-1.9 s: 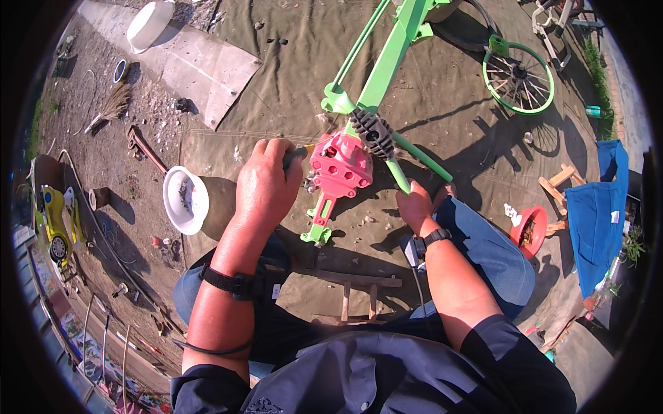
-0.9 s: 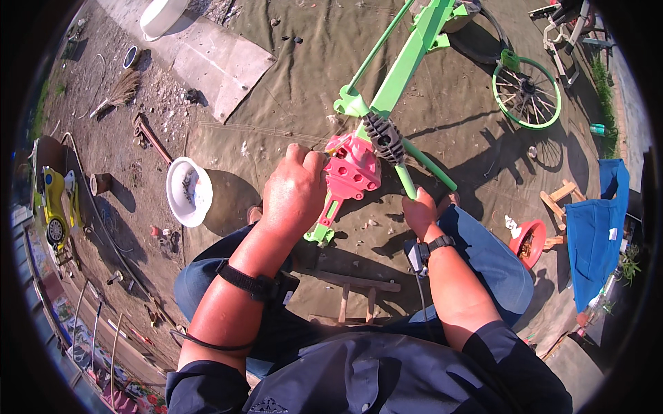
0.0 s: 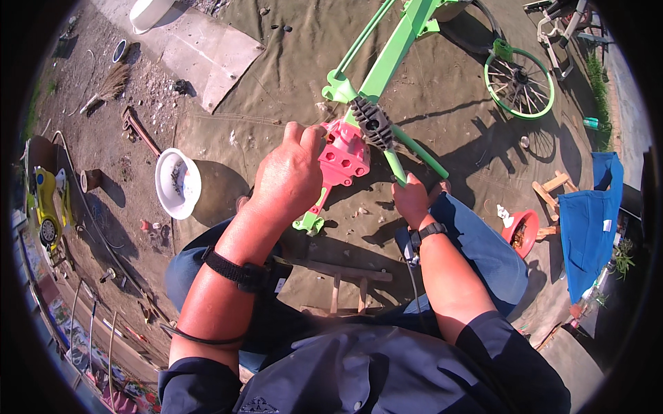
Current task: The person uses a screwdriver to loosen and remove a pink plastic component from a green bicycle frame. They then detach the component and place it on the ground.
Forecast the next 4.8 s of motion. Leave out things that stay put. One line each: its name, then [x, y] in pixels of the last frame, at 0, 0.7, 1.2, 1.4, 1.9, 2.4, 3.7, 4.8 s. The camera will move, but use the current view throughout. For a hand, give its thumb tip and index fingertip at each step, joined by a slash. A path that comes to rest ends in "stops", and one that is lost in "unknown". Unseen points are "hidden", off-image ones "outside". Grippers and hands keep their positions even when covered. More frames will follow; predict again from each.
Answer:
screwdriver with dark and yellow handle: [327, 132] [320, 137] [312, 135] [318, 135] [317, 137] [313, 133] [316, 136] [300, 136]
green bicycle frame with pink plastic housing: [364, 111] [354, 110] [350, 109] [350, 108] [352, 109] [353, 110] [356, 110] [363, 109]
left hand: [312, 160]/[318, 133] [319, 146]/[305, 121] [300, 146]/[289, 118] [301, 148]/[298, 120] [309, 145]/[297, 121] [297, 148]/[294, 120] [307, 145]/[299, 122] [293, 143]/[283, 130]

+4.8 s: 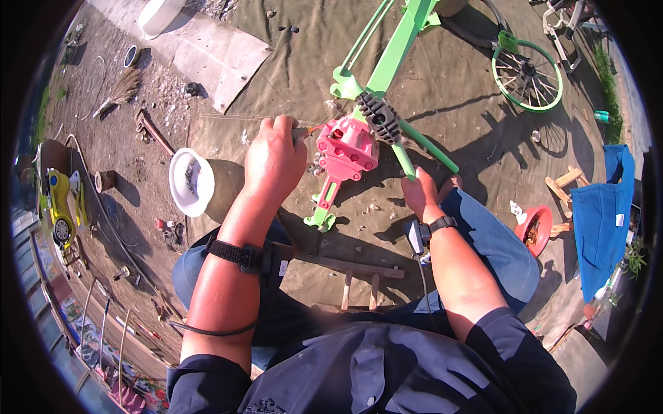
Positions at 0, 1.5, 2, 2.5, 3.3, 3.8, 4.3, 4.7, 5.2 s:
screwdriver with dark and yellow handle: [307, 131] [374, 162] [378, 158] [373, 162] [370, 159] [371, 161] [370, 158] [363, 150] [349, 143]
left hand: [299, 138]/[290, 126] [360, 183]/[369, 167] [362, 176]/[372, 164] [359, 177]/[368, 164] [358, 175]/[361, 159] [359, 177]/[364, 163] [359, 172]/[357, 153] [357, 160]/[349, 138] [340, 150]/[332, 129]
right hand: [406, 178]/[407, 177] [395, 177]/[400, 170] [394, 176]/[396, 172] [391, 175]/[394, 173] [392, 175]/[393, 172] [391, 175]/[394, 173] [390, 175]/[393, 172] [386, 172]/[391, 169] [385, 178]/[388, 170]

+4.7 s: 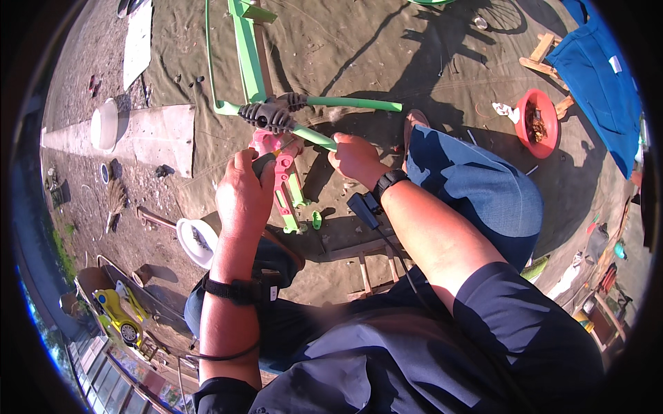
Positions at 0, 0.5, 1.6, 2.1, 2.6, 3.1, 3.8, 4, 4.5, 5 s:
screwdriver with dark and yellow handle: [270, 156] [258, 158] [244, 161] [236, 163] [185, 184] [155, 196] [131, 227] [128, 231] [138, 235] [141, 227]
green bicycle frame with pink plastic housing: [263, 112] [258, 114] [254, 115] [247, 117] [224, 129] [203, 146] [191, 153] [191, 153] [205, 142] [201, 139]
left hand: [270, 167]/[253, 155] [252, 168]/[238, 156] [241, 164]/[226, 160] [225, 165]/[217, 165] [173, 191]/[169, 193] [147, 210]/[145, 212] [127, 253]/[128, 251] [126, 260]/[126, 257] [132, 267]/[135, 262] [136, 258]/[138, 253]
right hand: [331, 151]/[337, 145] [330, 158]/[333, 148] [333, 166]/[341, 157] [327, 170]/[335, 161] [302, 179]/[309, 170] [252, 183]/[254, 183] [214, 171]/[217, 195] [265, 201]/[279, 205] [263, 211]/[285, 197] [272, 208]/[286, 203]

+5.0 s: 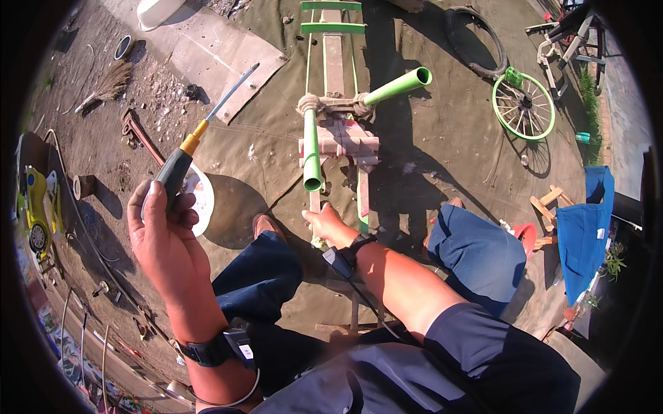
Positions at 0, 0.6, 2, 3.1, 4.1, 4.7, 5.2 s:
screwdriver with dark and yellow handle: [190, 145] [275, 124] [419, 148] [415, 145] [421, 146] [413, 140] [410, 143]
green bicycle frame with pink plastic housing: [335, 108] [440, 95] [457, 112] stops
left hand: [151, 187]/[154, 179] [236, 146]/[224, 134] [399, 161]/[387, 147] [393, 152]/[380, 138] [392, 138]/[387, 149] [385, 135]/[377, 150] [393, 150]/[379, 149]
right hand: [302, 211]/[314, 213] [423, 214]/[421, 209] [453, 231]/[453, 230] stops

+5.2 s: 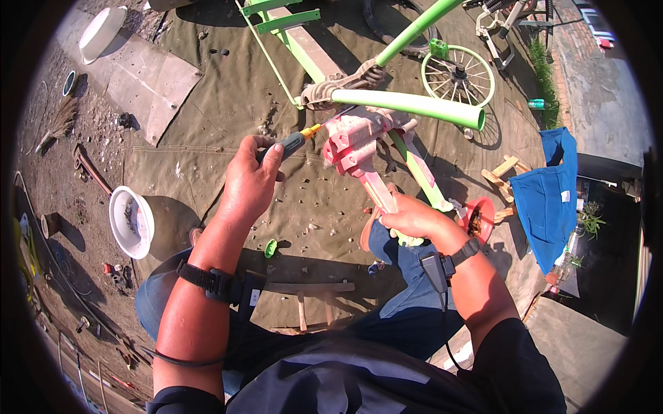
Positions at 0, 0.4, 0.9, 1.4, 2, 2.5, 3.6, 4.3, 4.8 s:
screwdriver with dark and yellow handle: [301, 136] [299, 133] [299, 132] [292, 129] [287, 122] [299, 109] [305, 94] [309, 103] [309, 107]
green bicycle frame with pink plastic housing: [343, 91] [343, 91] [344, 90] [339, 89] [339, 83] [347, 71] [354, 60] [354, 64] [353, 65]
left hand: [281, 147]/[272, 148] [281, 154]/[269, 138] [279, 143]/[272, 137] [265, 134]/[259, 130] [250, 115]/[252, 121] [262, 108]/[256, 108] [279, 95]/[264, 93] [281, 104]/[270, 96] [286, 115]/[271, 107]
right hand: [382, 218]/[383, 215] [382, 215]/[383, 212] [382, 213]/[383, 212] [379, 214]/[385, 216] [379, 213]/[380, 210] [397, 214]/[391, 205] [424, 196]/[410, 182] [415, 201]/[403, 186] [413, 200]/[404, 192]

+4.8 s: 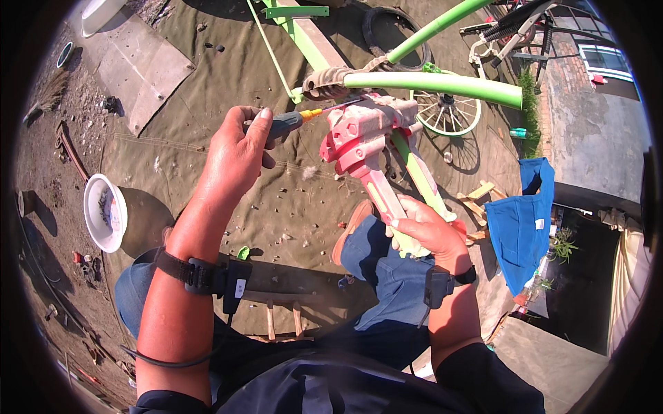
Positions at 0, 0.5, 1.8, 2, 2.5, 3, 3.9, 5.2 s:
screwdriver with dark and yellow handle: [300, 118] [299, 118] [299, 120] [291, 117] [309, 125] [311, 129] [312, 125] [310, 124]
left hand: [277, 123]/[261, 113] [271, 120]/[260, 113] [265, 113]/[265, 128] [257, 110]/[259, 128] [276, 124]/[272, 133] [286, 157]/[279, 134] [291, 143]/[275, 121] [280, 132]/[270, 125]

